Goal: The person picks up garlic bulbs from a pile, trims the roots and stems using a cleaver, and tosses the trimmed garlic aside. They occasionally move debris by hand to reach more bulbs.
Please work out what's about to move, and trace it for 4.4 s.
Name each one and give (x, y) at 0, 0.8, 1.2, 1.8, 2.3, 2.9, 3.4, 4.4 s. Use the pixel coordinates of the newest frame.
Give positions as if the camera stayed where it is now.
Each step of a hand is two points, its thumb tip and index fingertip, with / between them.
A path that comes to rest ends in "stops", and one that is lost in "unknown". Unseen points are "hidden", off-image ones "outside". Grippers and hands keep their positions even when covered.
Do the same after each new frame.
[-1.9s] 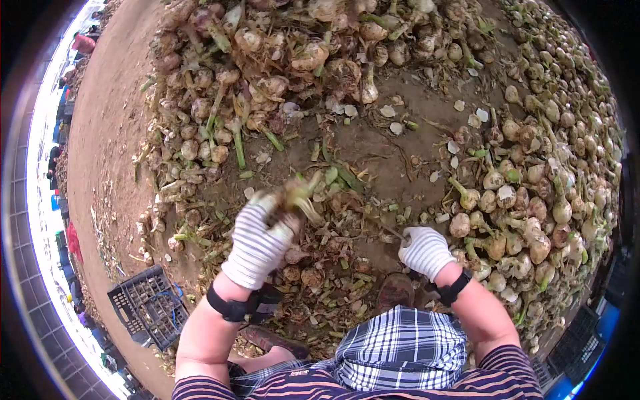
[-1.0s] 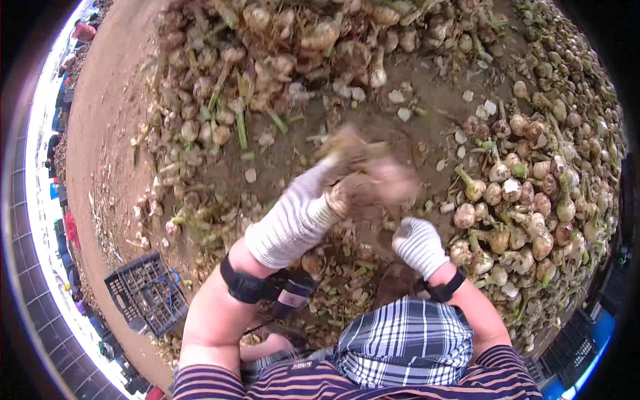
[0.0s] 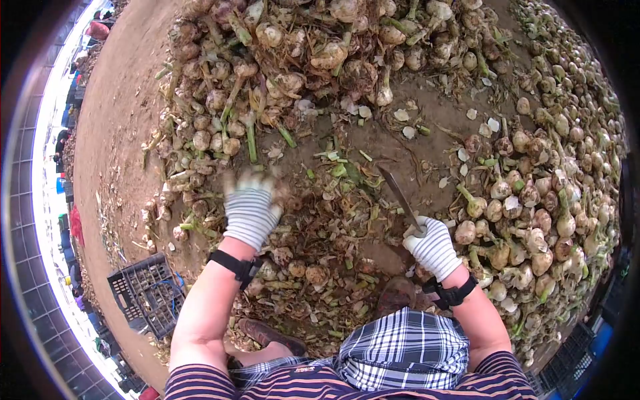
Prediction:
steel cleaver: (400, 198) (347, 237) (323, 249) (389, 195) (361, 220) (408, 198) (370, 225) (393, 189)
pinkish garlic bulb: hidden (324, 209) (332, 225) (304, 199) (306, 217) (375, 247) (425, 268) (425, 268)
garlic bulb: hidden hidden hidden hidden hidden hidden (317, 207) (299, 204)
left hand: (281, 206)/(271, 178) (322, 206)/(336, 200) (313, 204)/(347, 206) (320, 220)/(304, 180) (318, 227)/(327, 203) (272, 229)/(252, 211) (322, 215)/(310, 193) (329, 229)/(295, 182)
right hand: (409, 236)/(410, 237) (388, 248)/(395, 242) (370, 260)/(374, 248) (395, 239)/(393, 236) (379, 251)/(382, 252) (402, 242)/(403, 235) (396, 243)/(401, 240) (409, 231)/(411, 229)

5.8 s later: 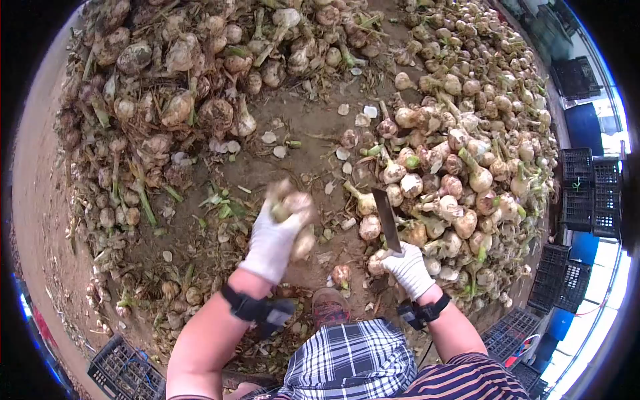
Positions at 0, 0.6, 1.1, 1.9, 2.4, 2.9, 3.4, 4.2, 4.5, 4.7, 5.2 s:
steel cleaver: (386, 219) (380, 181) (264, 177) (217, 297) (260, 260) (235, 247) (263, 274) (254, 265) (224, 307) (216, 316) (256, 246)
garlic bulb: hidden hidden (194, 291) (202, 277) (214, 330) (169, 287) (159, 286) hidden hidden hidden hidden
left hand: (316, 216)/(308, 191) (205, 245)/(199, 219) (209, 303)/(216, 295) (187, 273)/(215, 261) (224, 313)/(196, 301) (185, 285)/(174, 274) (178, 276)/(172, 268) (204, 297)/(204, 287) (186, 279)/(208, 270) (179, 289)/(196, 275) (219, 298)/(175, 274)
right hand: (382, 260)/(384, 257) (357, 236)/(358, 233) (268, 229)/(268, 226) (251, 286)/(256, 279) (292, 262)/(296, 259) (257, 286)/(256, 285) (282, 294)/(282, 294) (276, 277)/(281, 275) (256, 295)/(257, 287) (249, 304)/(248, 295) (282, 254)/(288, 251)

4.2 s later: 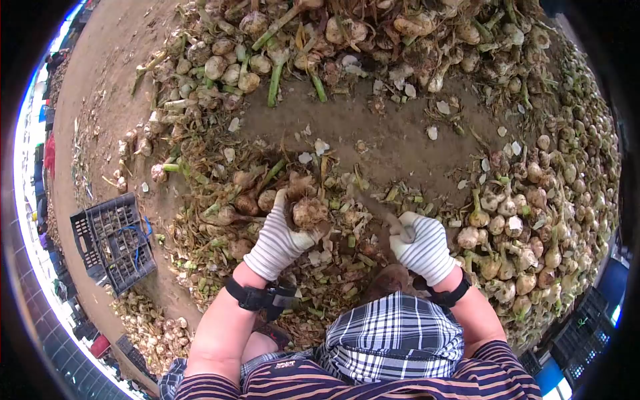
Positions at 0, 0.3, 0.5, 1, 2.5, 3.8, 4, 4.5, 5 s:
steel cleaver: (379, 211) (330, 237) (316, 242) (387, 193) (348, 229) (357, 210) (368, 220) (390, 189) (330, 221)
garlic bulb: (309, 213) (321, 206) (323, 213) (319, 204) hidden hidden hidden hidden hidden
garlic bulb: hidden hidden hidden hidden (304, 208) (318, 210) (303, 207) hidden hidden
garlic bulb with dry stem: hidden hidden hidden hidden hidden hidden hidden (229, 193) (292, 199)
left hand: (326, 216)/(317, 203) (300, 183)/(338, 189) (292, 190)/(335, 187) (340, 226)/(311, 172) (311, 214)/(311, 191) (329, 225)/(331, 202) (314, 216)/(311, 198) (258, 201)/(232, 169) (317, 209)/(319, 197)
right hand: (397, 235)/(400, 235) (379, 243)/(385, 236) (368, 249)/(374, 239) (411, 217)/(415, 217) (384, 237)/(393, 234) (387, 237)/(386, 237) (393, 241)/(396, 238) (404, 224)/(403, 224) (374, 230)/(386, 224)

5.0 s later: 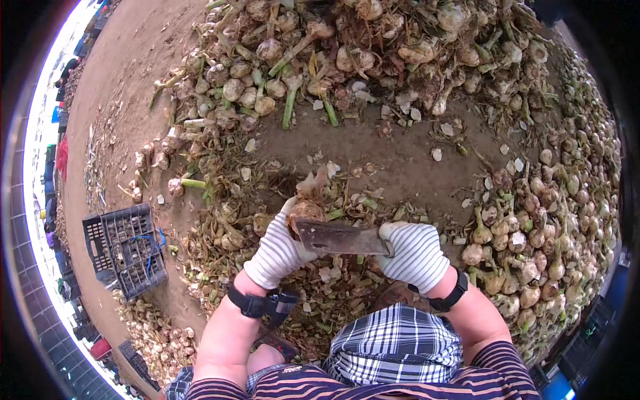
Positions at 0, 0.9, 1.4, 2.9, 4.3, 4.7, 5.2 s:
steel cleaver: (340, 238) (420, 220) (363, 238) (341, 248) (381, 232) (383, 246) (410, 228)
garlic bulb with dry stem: (305, 217) (302, 213) (292, 220) hidden hidden hidden hidden
garlic bulb with green stem: hidden hidden hidden (336, 221) (318, 224) (300, 222) hidden
garlic bulb: hidden hidden hidden (282, 237) (282, 237) (297, 227) (311, 216)
left hand: (328, 226)/(330, 216) (328, 224)/(308, 190) (288, 219)/(298, 221) (345, 238)/(334, 201) (335, 239)/(341, 218) (315, 233)/(310, 217) (316, 235)/(333, 221)
right hand: (380, 247)/(392, 241) (419, 233)/(419, 233) (376, 266)/(374, 267) (386, 256)/(393, 249) (389, 257)/(390, 253) (395, 262)/(396, 258) (406, 270)/(409, 265)

